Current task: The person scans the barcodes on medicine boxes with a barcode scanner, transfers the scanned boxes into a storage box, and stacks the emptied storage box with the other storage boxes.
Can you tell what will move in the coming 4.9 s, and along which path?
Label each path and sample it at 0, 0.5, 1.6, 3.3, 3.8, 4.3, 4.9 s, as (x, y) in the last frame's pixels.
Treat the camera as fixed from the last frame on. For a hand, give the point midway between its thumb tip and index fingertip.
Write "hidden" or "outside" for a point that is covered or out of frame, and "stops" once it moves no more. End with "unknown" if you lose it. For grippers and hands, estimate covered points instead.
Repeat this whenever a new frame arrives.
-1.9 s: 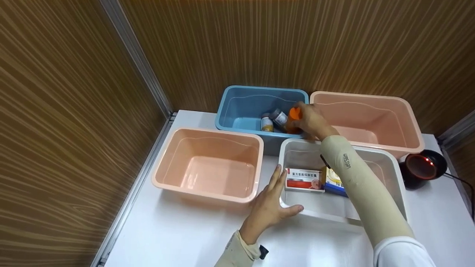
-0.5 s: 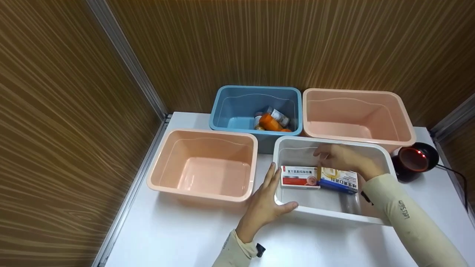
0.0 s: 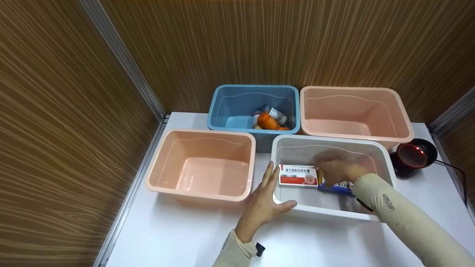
yellow, white and blue vitamin D box: (335, 185) (335, 188) (343, 158) (399, 149) (431, 163) (415, 178) (412, 179)
right hand: (327, 175) (321, 179) (357, 141) (420, 147) (456, 165) (434, 178) (430, 178)

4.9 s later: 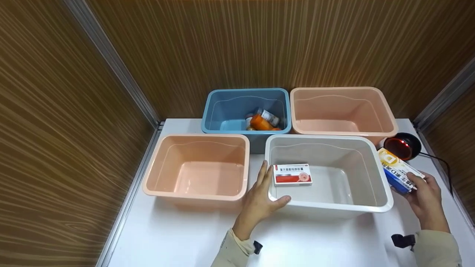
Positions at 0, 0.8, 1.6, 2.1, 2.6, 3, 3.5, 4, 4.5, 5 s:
yellow, white and blue vitamin D box: (399, 171) (416, 152) (384, 105) (381, 99) (377, 97) (376, 95) (354, 121) stops
right hand: (415, 169) (438, 153) (401, 101) (395, 94) (389, 94) (387, 91) (388, 93) (326, 134) (300, 167) (296, 175)

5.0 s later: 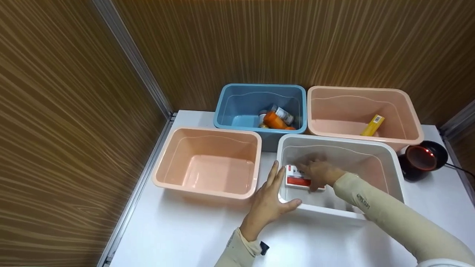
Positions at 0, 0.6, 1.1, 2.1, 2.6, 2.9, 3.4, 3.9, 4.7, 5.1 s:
red and white medicine box: (304, 177) (306, 156) (327, 155) (341, 143) (340, 145) (341, 144) (348, 142) (374, 149) (447, 158) (440, 172)
right hand: (307, 177) (316, 155) (338, 145) (344, 133) (347, 135) (350, 134) (363, 137) (392, 140) (465, 151) (461, 163)

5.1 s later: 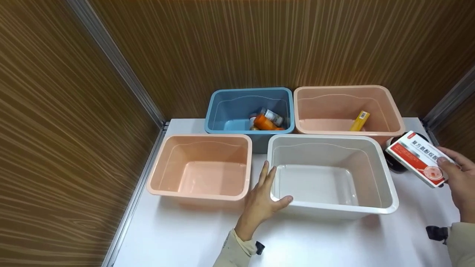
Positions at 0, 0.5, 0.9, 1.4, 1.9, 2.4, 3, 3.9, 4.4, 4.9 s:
red and white medicine box: (419, 159) (410, 177) (408, 174) (404, 170) (407, 169) (430, 140) (398, 110) (388, 113) (358, 125) (358, 125)
right hand: (440, 150) (421, 167) (418, 165) (416, 161) (421, 159) (449, 138) (411, 106) (390, 113) (389, 114) (382, 116)

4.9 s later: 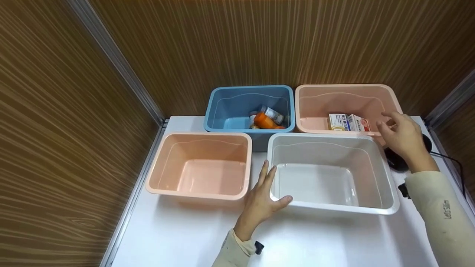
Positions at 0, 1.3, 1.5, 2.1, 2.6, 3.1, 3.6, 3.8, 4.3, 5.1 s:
left hand: (287, 179) (281, 170) (280, 167) (281, 172) (288, 174) (285, 166) (285, 164) (285, 164) (284, 165) (274, 152)
right hand: (384, 116) (384, 169) (385, 169) (386, 169) (392, 171) (393, 173) (391, 170) (392, 170) (397, 174) (406, 162)

